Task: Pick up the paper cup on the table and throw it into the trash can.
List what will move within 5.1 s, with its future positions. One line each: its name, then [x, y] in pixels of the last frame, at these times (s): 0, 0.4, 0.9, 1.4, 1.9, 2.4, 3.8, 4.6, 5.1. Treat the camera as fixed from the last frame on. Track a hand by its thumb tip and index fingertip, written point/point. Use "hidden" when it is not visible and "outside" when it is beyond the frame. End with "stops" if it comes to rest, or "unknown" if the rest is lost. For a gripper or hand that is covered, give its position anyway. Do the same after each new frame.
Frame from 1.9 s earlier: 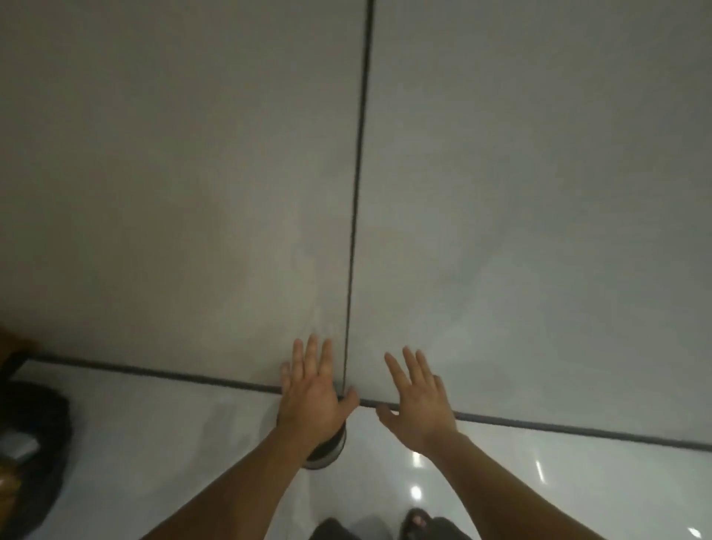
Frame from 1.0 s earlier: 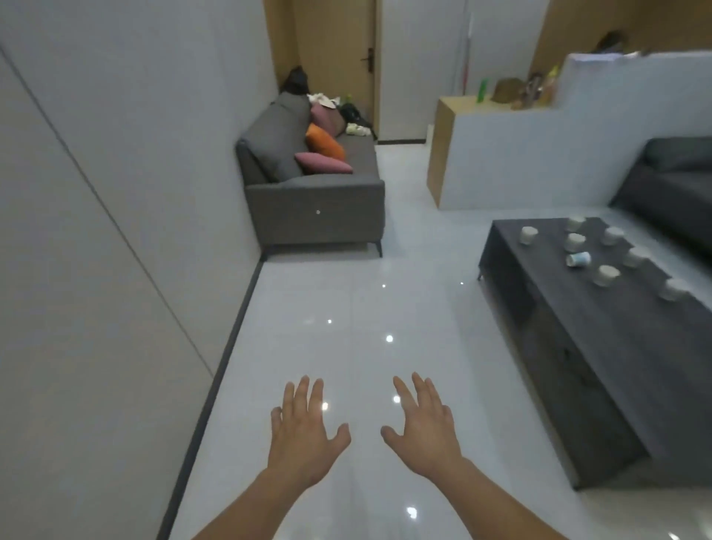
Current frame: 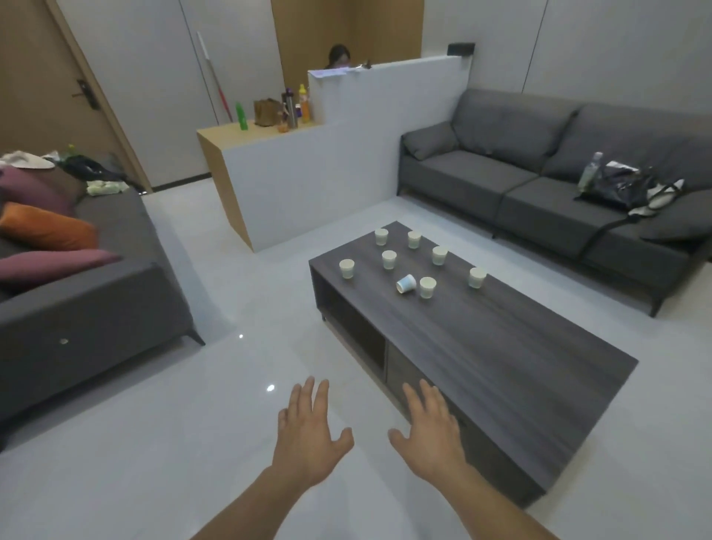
blue and white paper cup: [406, 284] [406, 284] [406, 284] [406, 284] [396, 285] [392, 275] [294, 303] [225, 440] outside
blue and white paper cup: [427, 287] [427, 287] [427, 287] [427, 287] [427, 287] [427, 287] [323, 283] [236, 365] outside
left hand: [349, 421]/[321, 375] [366, 335]/[344, 304] [366, 268]/[355, 243] [379, 251]/[371, 235] [388, 275]/[379, 264] [395, 266]/[390, 265] [305, 300]/[281, 291] [240, 412]/[195, 448] outside
right hand: [391, 423]/[410, 378] [401, 339]/[417, 313] [393, 281]/[410, 265] [394, 256]/[406, 250] [394, 266]/[404, 272] [384, 260]/[391, 255] [322, 288]/[313, 274] [242, 369]/[207, 374] outside

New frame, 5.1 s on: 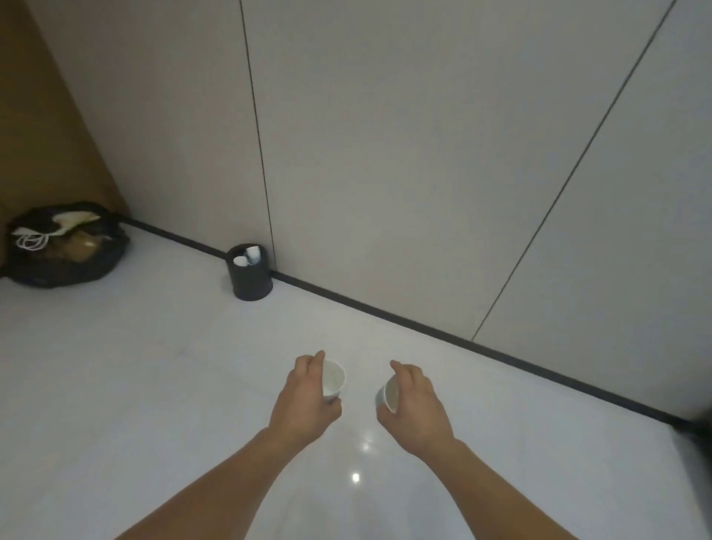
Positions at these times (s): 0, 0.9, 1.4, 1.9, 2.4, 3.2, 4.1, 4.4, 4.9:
blue and white paper cup: [330, 380] [235, 228] [212, 195] [205, 185] [225, 230] [238, 259] hidden hidden hidden
blue and white paper cup: [390, 395] [271, 229] [242, 188] [234, 181] [238, 219] [245, 248] [245, 248] hidden hidden
left hand: [342, 396]/[320, 349] [245, 239]/[225, 217] [218, 203]/[207, 187] [212, 189]/[199, 179] [232, 232]/[220, 227] [248, 262]/[232, 252] [231, 201]/[223, 194] [234, 184]/[236, 173] [264, 205]/[287, 192]
right hand: [379, 399]/[393, 357] [266, 236]/[270, 216] [239, 195]/[244, 182] [230, 189]/[234, 179] [236, 225]/[239, 218] [247, 263]/[246, 248] [236, 207]/[242, 193] [239, 194]/[253, 175] [260, 228]/[286, 225]

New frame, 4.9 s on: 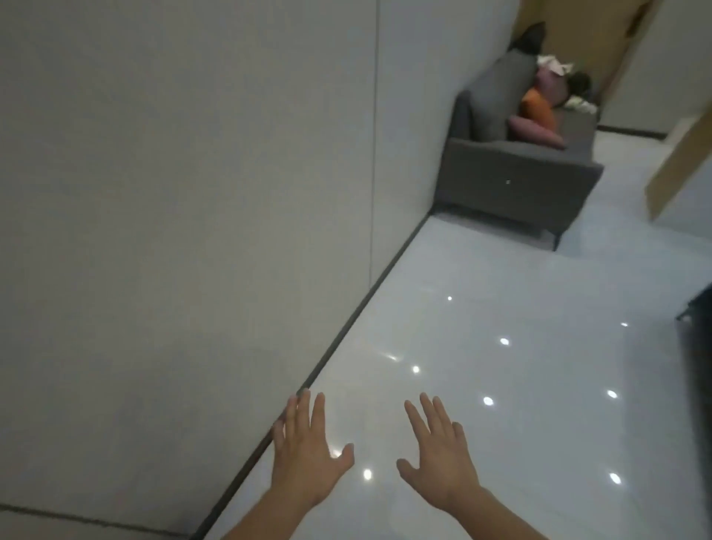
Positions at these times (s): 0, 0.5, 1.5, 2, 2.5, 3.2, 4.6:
left hand: [351, 440]/[316, 388] [656, 425]/[626, 358] outside outside outside outside outside
right hand: [398, 455]/[411, 396] [711, 474]/outside outside outside outside outside outside

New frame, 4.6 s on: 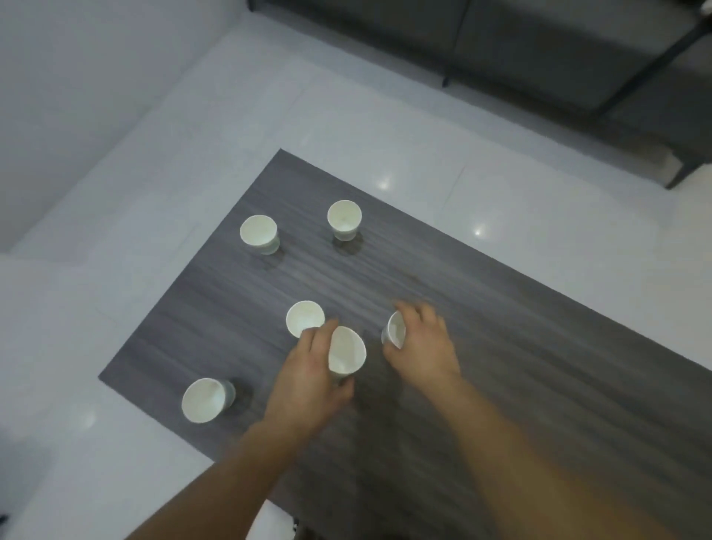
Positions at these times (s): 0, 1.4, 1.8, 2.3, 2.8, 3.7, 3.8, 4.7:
blue and white paper cup: [344, 352] hidden hidden hidden hidden hidden hidden outside
blue and white paper cup: [395, 331] hidden hidden hidden hidden hidden hidden outside

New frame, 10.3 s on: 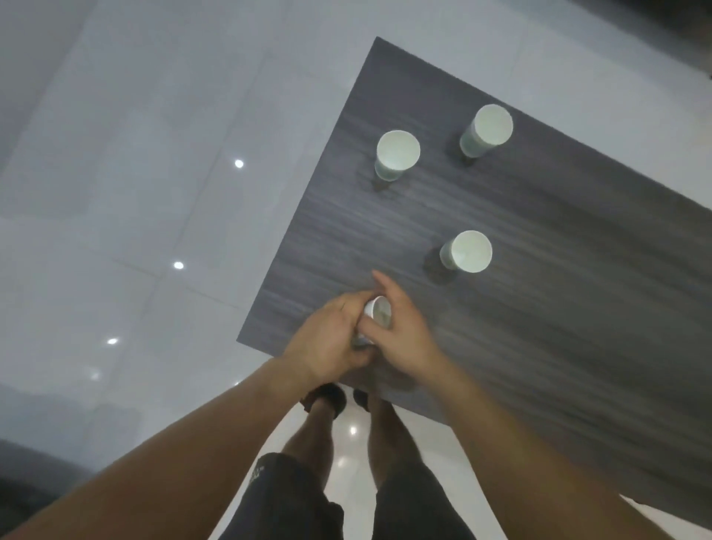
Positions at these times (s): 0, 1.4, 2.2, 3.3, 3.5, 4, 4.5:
blue and white paper cup: [376, 315] [698, 364] outside outside outside outside outside
blue and white paper cup: [467, 252] outside outside outside outside outside outside
left hand: [376, 350]/[378, 293] outside outside outside outside outside outside
right hand: [354, 320]/[372, 270] outside outside outside outside outside outside

